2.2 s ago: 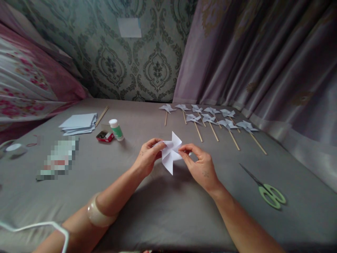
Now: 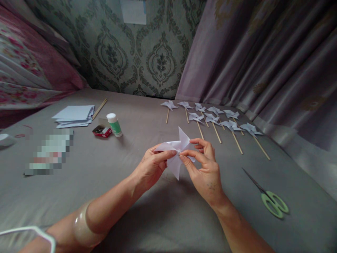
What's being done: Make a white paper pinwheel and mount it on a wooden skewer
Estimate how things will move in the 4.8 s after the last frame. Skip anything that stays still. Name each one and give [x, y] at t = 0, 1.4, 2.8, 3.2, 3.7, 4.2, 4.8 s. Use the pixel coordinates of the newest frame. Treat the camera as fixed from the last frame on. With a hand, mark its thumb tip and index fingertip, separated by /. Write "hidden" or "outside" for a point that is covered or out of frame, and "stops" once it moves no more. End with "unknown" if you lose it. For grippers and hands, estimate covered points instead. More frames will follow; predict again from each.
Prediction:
left hand: [179, 152]/[178, 148] [181, 155]/[180, 149] [181, 156]/[182, 152] [182, 156]/[182, 153] [184, 156]/[183, 155] [185, 158]/[183, 153] [184, 156]/[182, 152]
right hand: [183, 155]/[181, 155] [182, 154]/[181, 157] [183, 155]/[181, 157] [183, 155]/[181, 157] [182, 155]/[181, 157] [182, 155]/[181, 155] [180, 154]/[181, 146]

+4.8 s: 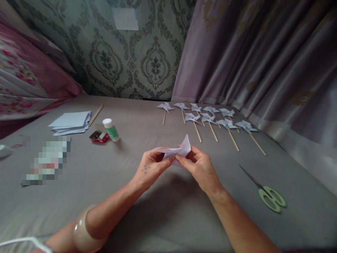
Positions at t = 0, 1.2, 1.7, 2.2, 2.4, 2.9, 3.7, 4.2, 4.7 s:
white paper pinwheel: [176, 151] [174, 156] [173, 159] [172, 159] [171, 159] [171, 159] [172, 156] [178, 152] [180, 151]
left hand: [179, 157]/[177, 153] [176, 158]/[174, 153] [175, 159]/[173, 155] [174, 158]/[173, 155] [173, 158]/[173, 155] [173, 158]/[172, 155] [171, 152]/[170, 154] [129, 124]/[135, 134] [88, 120]/[89, 121]
right hand: [176, 156]/[177, 148] [172, 155]/[172, 155] [171, 156]/[171, 156] [170, 157]/[172, 157] [170, 157]/[171, 157] [170, 156]/[171, 158] [172, 157]/[173, 153] [177, 153]/[178, 151] [180, 151]/[183, 149]

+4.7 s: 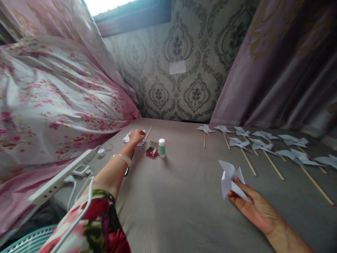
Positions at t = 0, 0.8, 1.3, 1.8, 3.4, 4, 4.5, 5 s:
white paper pinwheel: [231, 179] [229, 183] [228, 183] [229, 181] [246, 140] [240, 154] [238, 155] [245, 157]
wooden skewer: [148, 133] [149, 131] [149, 131] [150, 113] [219, 152] [220, 165] [224, 169] [228, 167]
left hand: [146, 136]/[146, 136] [149, 133]/[148, 132] [151, 131]/[148, 129] [150, 115]/[150, 115] [223, 153]/[222, 149] [227, 160]/[227, 161] [233, 163]/[232, 165] [233, 168]/[235, 169]
right hand: [232, 179]/[234, 177] [231, 181]/[232, 181] [230, 179]/[229, 179] [230, 179]/[230, 179] [242, 135]/[238, 139] [238, 146]/[234, 152] [234, 146]/[234, 156] [239, 147]/[237, 156]

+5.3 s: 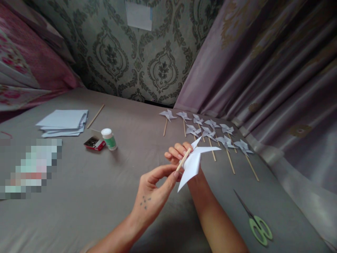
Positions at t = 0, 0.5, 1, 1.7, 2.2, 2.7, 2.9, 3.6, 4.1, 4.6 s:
white paper pinwheel: [194, 157] [193, 157] [194, 157] [194, 158] [189, 156] [191, 157] [190, 156] [180, 149] [187, 154] [170, 158]
wooden skewer: [177, 172] [177, 171] [177, 170] [175, 169] [173, 168] [172, 169] [172, 168] [164, 169] [169, 168] [155, 192]
left hand: [181, 173]/[183, 171] [180, 172]/[181, 172] [178, 175]/[181, 170] [177, 174]/[181, 170] [176, 172]/[178, 169] [172, 174]/[178, 174] [171, 174]/[177, 173] [168, 168]/[172, 166] [171, 171]/[175, 167] [168, 169]/[165, 181]
right hand: [191, 149]/[188, 154] [192, 149]/[189, 154] [193, 147]/[187, 154] [191, 149]/[189, 157] [187, 148]/[185, 151] [188, 151]/[187, 154] [187, 149]/[186, 154] [180, 148]/[182, 151] [187, 154]/[186, 156] [171, 149]/[172, 155]

